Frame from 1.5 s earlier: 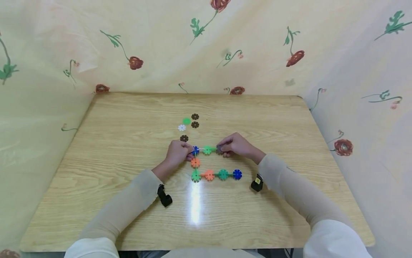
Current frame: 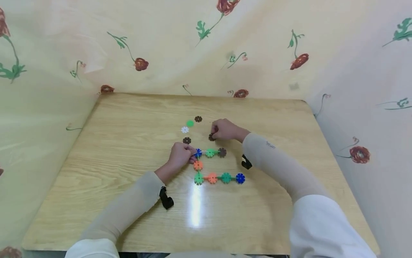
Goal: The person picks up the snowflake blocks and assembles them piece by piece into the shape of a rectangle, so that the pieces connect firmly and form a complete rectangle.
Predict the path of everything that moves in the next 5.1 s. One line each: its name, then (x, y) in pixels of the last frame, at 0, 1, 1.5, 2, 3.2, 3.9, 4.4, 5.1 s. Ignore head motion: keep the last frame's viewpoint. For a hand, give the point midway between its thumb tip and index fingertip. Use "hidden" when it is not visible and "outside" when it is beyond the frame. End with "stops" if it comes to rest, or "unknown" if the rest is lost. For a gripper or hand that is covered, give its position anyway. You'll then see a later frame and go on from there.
brown snowflake block: (212, 137) (230, 149) stops
brown snowflake block: (198, 119) (198, 119) (198, 119) (198, 119) (209, 122) (218, 130) (238, 148) (236, 149)
right hand: (220, 136) (237, 151) (237, 150) (235, 150) (217, 124) (227, 131) (244, 145) (243, 147)

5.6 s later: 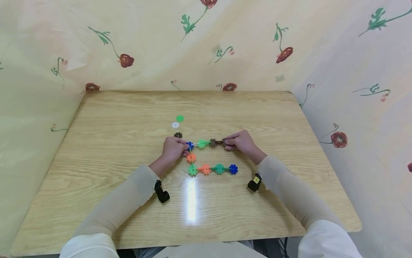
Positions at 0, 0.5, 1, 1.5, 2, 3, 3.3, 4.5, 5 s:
multicolored snowflake block assembly: (203, 161) (202, 161) (201, 176) (200, 182) stops
brown snowflake block: (213, 143) (208, 143) (195, 157) (186, 172) stops
brown snowflake block: (219, 142) (213, 140) (198, 152) (185, 165) stops
brown snowflake block: (225, 143) (219, 140) (201, 147) (183, 158) stops
brown snowflake block: (178, 135) (178, 135) (178, 135) (178, 135) (176, 136) (193, 155) stops
white snowflake block: (176, 125) (176, 125) (176, 125) (176, 125) (176, 125) (176, 125) (176, 125) (183, 131) (191, 138)
left hand: (195, 145) (190, 149) (188, 180) (185, 168) (191, 157) stops
right hand: (232, 140) (240, 142) (227, 153) (215, 145) (183, 135) (200, 156) (199, 157) (190, 133) (199, 138)

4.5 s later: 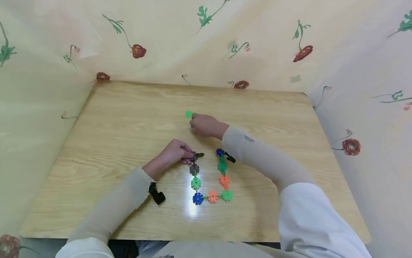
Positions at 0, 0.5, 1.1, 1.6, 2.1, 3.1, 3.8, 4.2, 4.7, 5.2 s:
white snowflake block: (192, 128) (200, 135) (209, 150) (208, 153) (206, 153) (203, 149) stops
green snowflake block: (189, 114) (189, 114) (189, 114) (189, 114) (189, 114) (189, 114) (189, 114) (189, 127) (195, 129) (211, 145)
right hand: (200, 129) (208, 135) (215, 149) (214, 152) (212, 153) (208, 147) (196, 115) (198, 122) (201, 130) (217, 145)

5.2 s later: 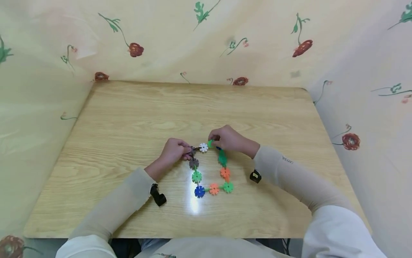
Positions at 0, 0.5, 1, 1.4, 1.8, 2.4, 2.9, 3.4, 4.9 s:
multicolored snowflake block assembly: (211, 175) (211, 175) (210, 175) (210, 176) (211, 176) (209, 174) (209, 173) (210, 166) hidden
right hand: (216, 143) (218, 147) (217, 147) (215, 148) (219, 142) (226, 145) (223, 145) (229, 141) unknown

